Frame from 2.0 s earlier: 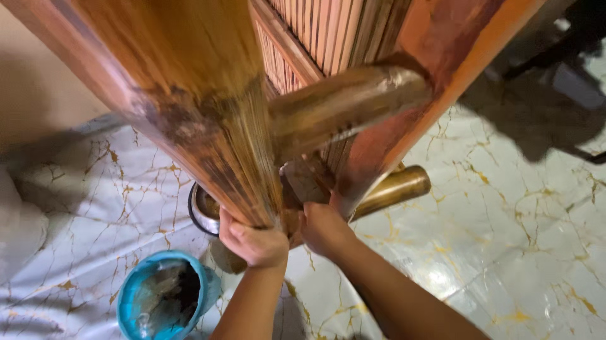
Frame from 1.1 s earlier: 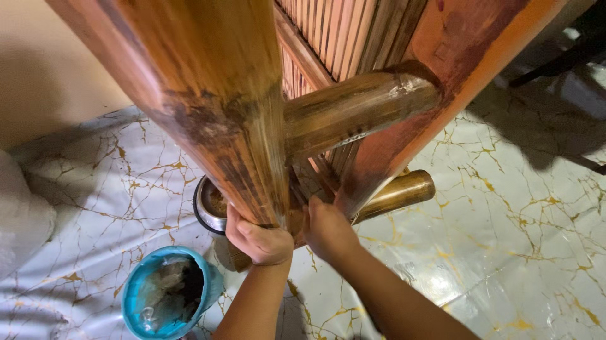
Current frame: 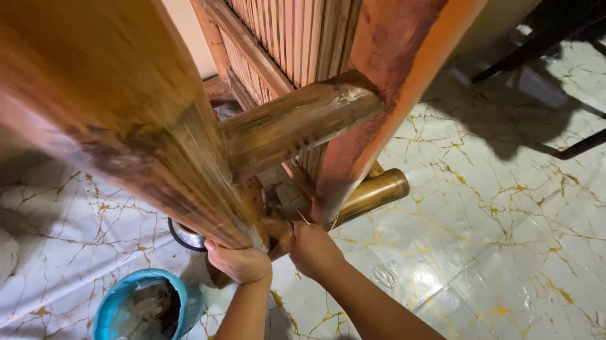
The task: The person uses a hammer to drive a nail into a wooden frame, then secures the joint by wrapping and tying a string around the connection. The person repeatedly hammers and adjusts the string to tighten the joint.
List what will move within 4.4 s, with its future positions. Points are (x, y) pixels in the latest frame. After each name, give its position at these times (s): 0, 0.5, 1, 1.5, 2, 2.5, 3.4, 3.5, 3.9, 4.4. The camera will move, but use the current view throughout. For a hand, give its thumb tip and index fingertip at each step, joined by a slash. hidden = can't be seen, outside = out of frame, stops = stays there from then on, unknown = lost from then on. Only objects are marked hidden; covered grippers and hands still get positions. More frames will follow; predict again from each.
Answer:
claw hammer with black grip: (282, 217) (286, 215) (280, 223) (275, 215) (274, 209) (275, 206) (274, 211) (279, 213) (282, 222) (274, 220)
left hand: (214, 239)/(209, 234) (225, 238)/(212, 235) (218, 246)/(215, 226) (219, 245)/(216, 224) (221, 246)/(221, 223) (221, 244)/(219, 222) (225, 246)/(215, 228) (223, 247)/(217, 227) (218, 242)/(217, 217) (227, 244)/(216, 229)

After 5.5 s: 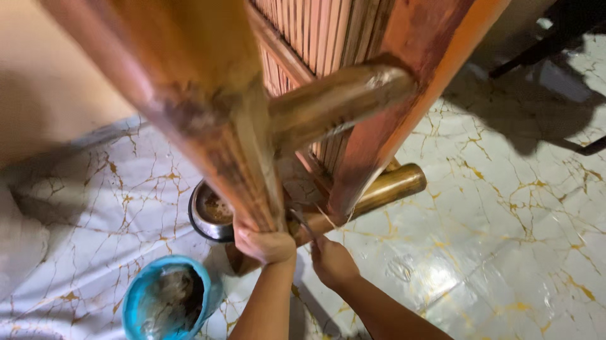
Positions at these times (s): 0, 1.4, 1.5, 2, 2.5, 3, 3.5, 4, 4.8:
claw hammer with black grip: (307, 229) (348, 298) stops
left hand: (244, 231)/(239, 211) (230, 207)/(249, 190) (228, 207)/(248, 190) (231, 209)/(252, 200) (249, 250)/(246, 242) (172, 275)/(170, 269) (177, 283)/(185, 275) (191, 284)/(199, 279) (179, 282)/(187, 282)
right hand: (313, 243)/(318, 249) (303, 276)/(304, 235) (302, 282)/(304, 237) (301, 275)/(301, 233) (309, 285)/(293, 255) (250, 296)/(221, 266) (214, 306)/(182, 281) (232, 284)/(214, 266) (247, 304)/(221, 283)

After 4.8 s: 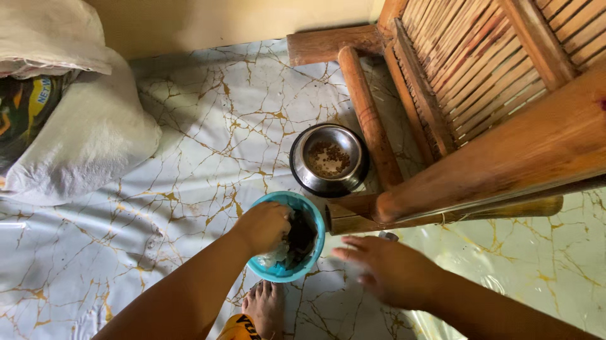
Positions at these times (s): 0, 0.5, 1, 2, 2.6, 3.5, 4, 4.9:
left hand: (276, 233)/(283, 235) (277, 231)/(283, 232) (279, 236)/(285, 239) (296, 215)/(297, 212) (296, 239)/(302, 238) (292, 251)/(301, 252) (295, 220)/(295, 216) (292, 224)/(291, 223)
right hand: (361, 281)/(334, 250) (362, 289)/(337, 258) (371, 289)/(347, 262) (368, 291)/(349, 266) (345, 291)/(316, 257) (355, 304)/(317, 255) stops

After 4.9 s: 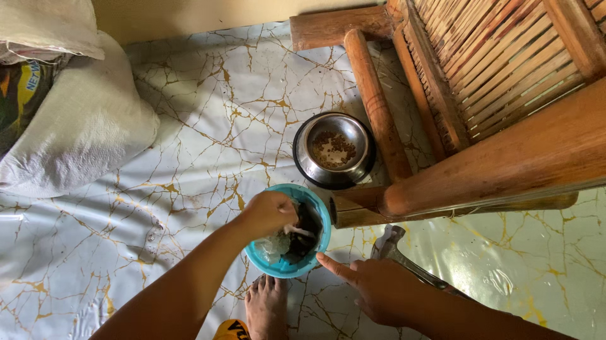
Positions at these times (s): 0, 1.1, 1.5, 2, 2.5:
long metal nail: (300, 231) hidden hidden hidden (303, 244)
left hand: (294, 220)/(293, 219) (300, 233)/(303, 230) (299, 232)/(302, 225) (300, 233)/(304, 229) (300, 218)/(302, 214)
right hand: (361, 303)/(322, 252) (355, 304)/(317, 253) (353, 303)/(316, 252) (352, 301)/(317, 252) (347, 286)/(323, 250)

